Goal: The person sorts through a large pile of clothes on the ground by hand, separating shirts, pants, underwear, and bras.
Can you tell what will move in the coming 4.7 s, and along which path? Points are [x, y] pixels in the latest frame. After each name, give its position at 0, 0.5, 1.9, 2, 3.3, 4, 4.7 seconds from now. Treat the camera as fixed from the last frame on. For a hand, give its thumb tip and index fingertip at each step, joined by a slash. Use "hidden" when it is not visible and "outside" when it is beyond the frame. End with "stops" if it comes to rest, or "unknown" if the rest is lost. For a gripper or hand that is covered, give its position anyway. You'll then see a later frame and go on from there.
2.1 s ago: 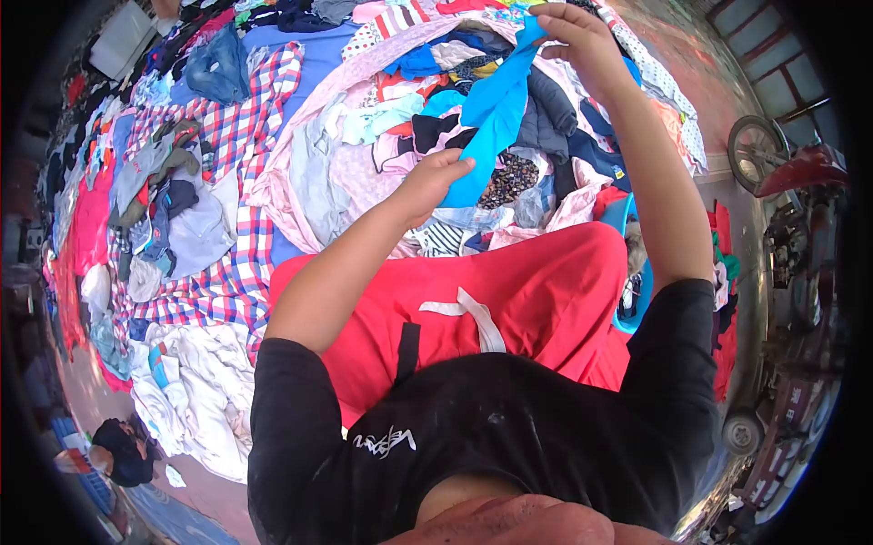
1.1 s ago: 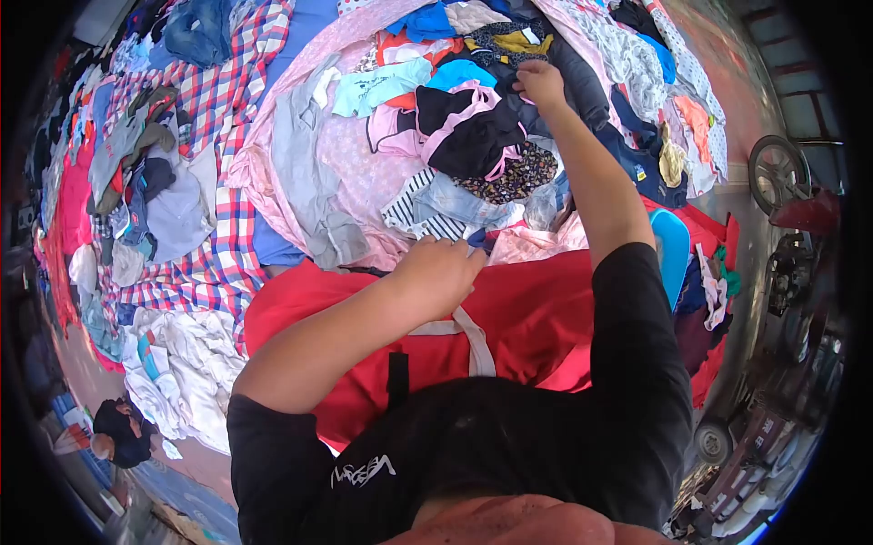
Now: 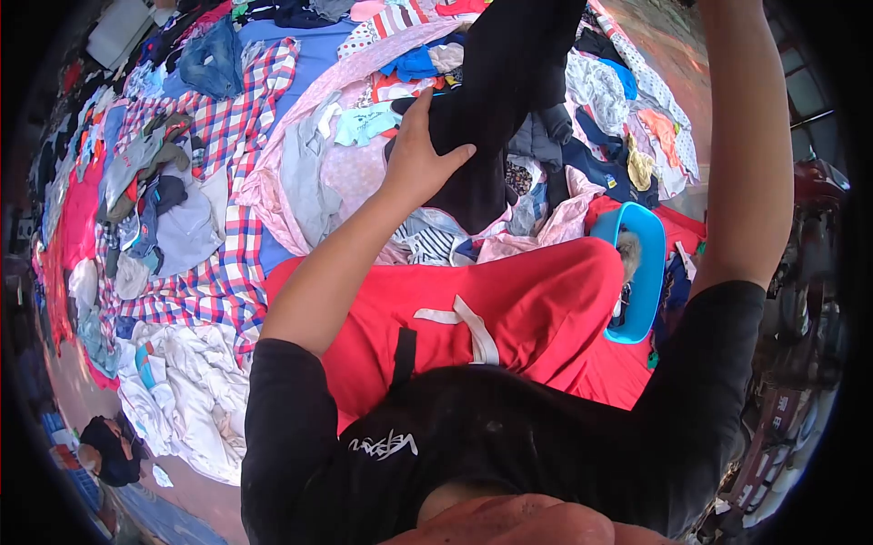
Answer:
black garment with pink trim: [455, 121] [487, 165] hidden hidden hidden hidden hidden
dark floral shorts: [517, 178] [517, 178] [517, 178] [482, 176] [477, 188] hidden hidden
small grey garment: [529, 211] [529, 211] [529, 211] [529, 211] [529, 211] [529, 211] [514, 175]

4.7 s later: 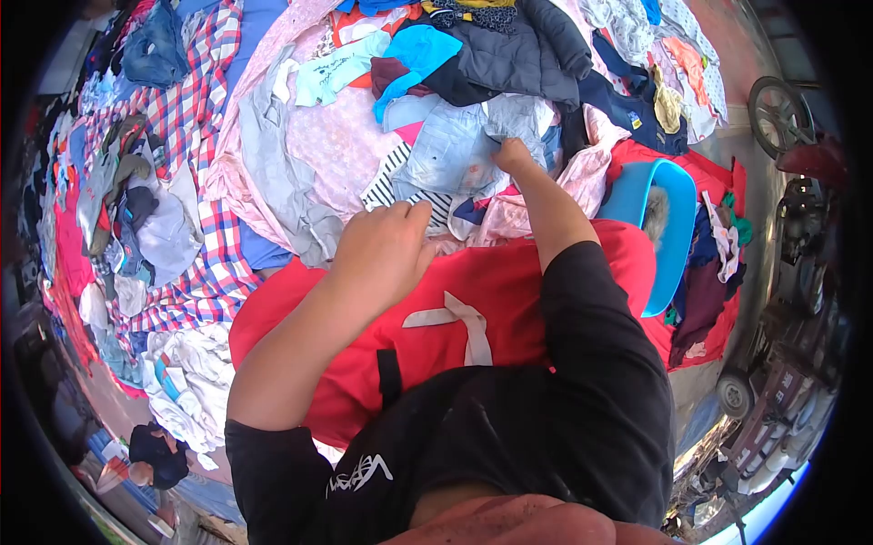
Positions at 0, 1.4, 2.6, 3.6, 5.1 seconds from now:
small grey garment: [520, 123] [440, 233] hidden hidden hidden
light blue denim shorts: [447, 150] [447, 150] [448, 140] [405, 211] [460, 143]
left hand: [428, 250]/[423, 212] [428, 246]/[416, 216] [403, 226]/[389, 191] [373, 171]/[381, 127] [305, 128]/[296, 85]
right hand: [493, 153]/[504, 149] [452, 273]/[455, 266] [439, 158]/[441, 158] [568, 126]/[566, 91] [613, 128]/[588, 100]

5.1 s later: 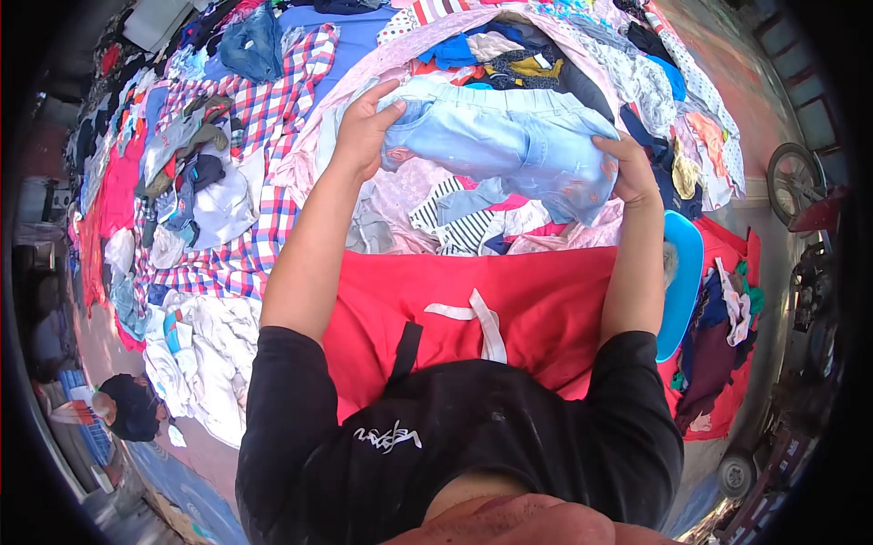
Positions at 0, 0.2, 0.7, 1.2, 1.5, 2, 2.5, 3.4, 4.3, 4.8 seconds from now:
light blue denim shorts: [498, 143] [488, 134] [472, 148] [425, 239] [214, 274] [307, 467] [345, 476] hidden hidden hidden
left hand: [406, 106]/[403, 84] [390, 101]/[384, 81] [392, 118]/[402, 132] [418, 174]/[405, 169] [197, 259]/[187, 244] [290, 466]/[288, 467] [328, 486]/[333, 486] [249, 383]/[247, 376] [440, 151]/[434, 145] [445, 157]/[438, 151]
right hand: [598, 136]/[584, 122] [591, 125]/[580, 114] [547, 130]/[543, 140] [433, 188]/[408, 175] [477, 122]/[465, 120] [494, 168]/[495, 165] [471, 185]/[474, 182] [503, 187]/[503, 187] [505, 236]/[513, 230] [512, 231]/[516, 238]

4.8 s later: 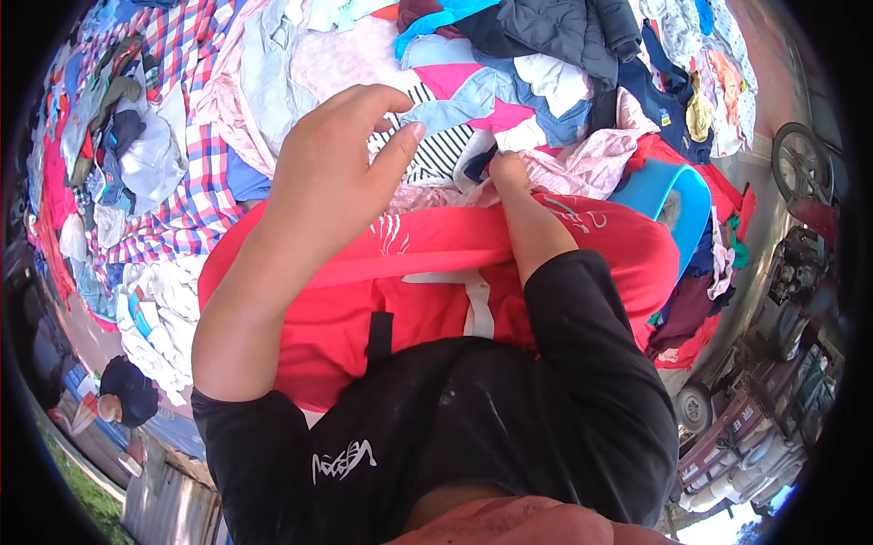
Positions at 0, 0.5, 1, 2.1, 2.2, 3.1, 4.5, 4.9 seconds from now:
black and white striped shirt: [436, 147] [446, 154] [459, 155] [387, 188] [425, 225] [371, 199] [451, 162] [437, 260]
left hand: [415, 130]/[401, 109] [395, 93]/[377, 64] [380, 140]/[359, 105] [427, 132]/[409, 78] [441, 167]/[427, 73] [347, 88]/[471, 93] [278, 85]/[426, 88] [434, 192]/[427, 135]
right hand: [496, 154]/[501, 160] [396, 145]/[407, 133] [433, 211]/[446, 185] [402, 104]/[404, 110] [484, 134]/[500, 122] [594, 90]/[543, 16] [685, 114]/[626, 23] [453, 284]/[445, 270]

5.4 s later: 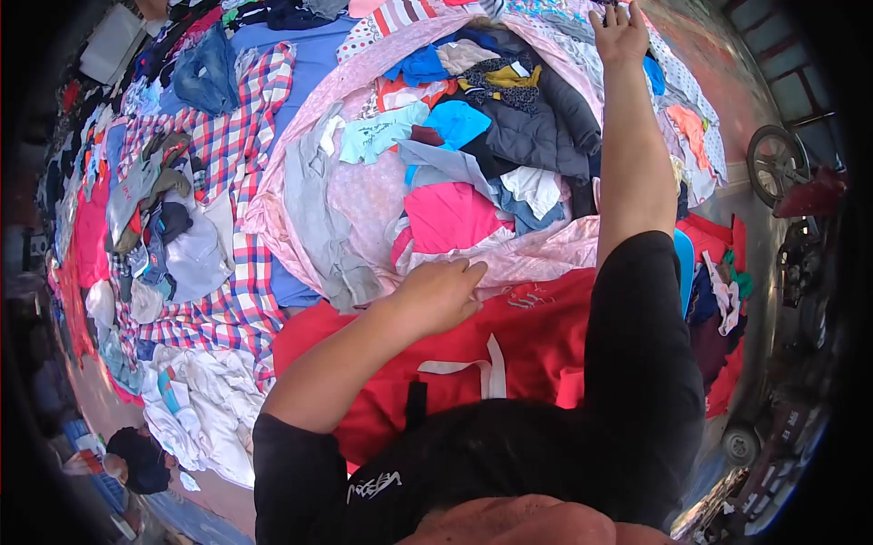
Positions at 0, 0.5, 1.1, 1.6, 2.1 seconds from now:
pink shirt with white and navy trim: [450, 218] [450, 218] [450, 218] [451, 183] [515, 220]
small pale blue-grey cloth: [445, 163] [442, 152] [397, 191] [397, 191] hidden
left hand: [474, 306]/[479, 269] [479, 295]/[486, 261] [487, 343]/[481, 323] [453, 287]/[443, 267] [437, 202]/[380, 134]
right hand: [639, 10]/[623, 1] [465, 183]/[479, 167] [451, 275]/[443, 262] [477, 121]/[491, 143] [655, 141]/[636, 172]

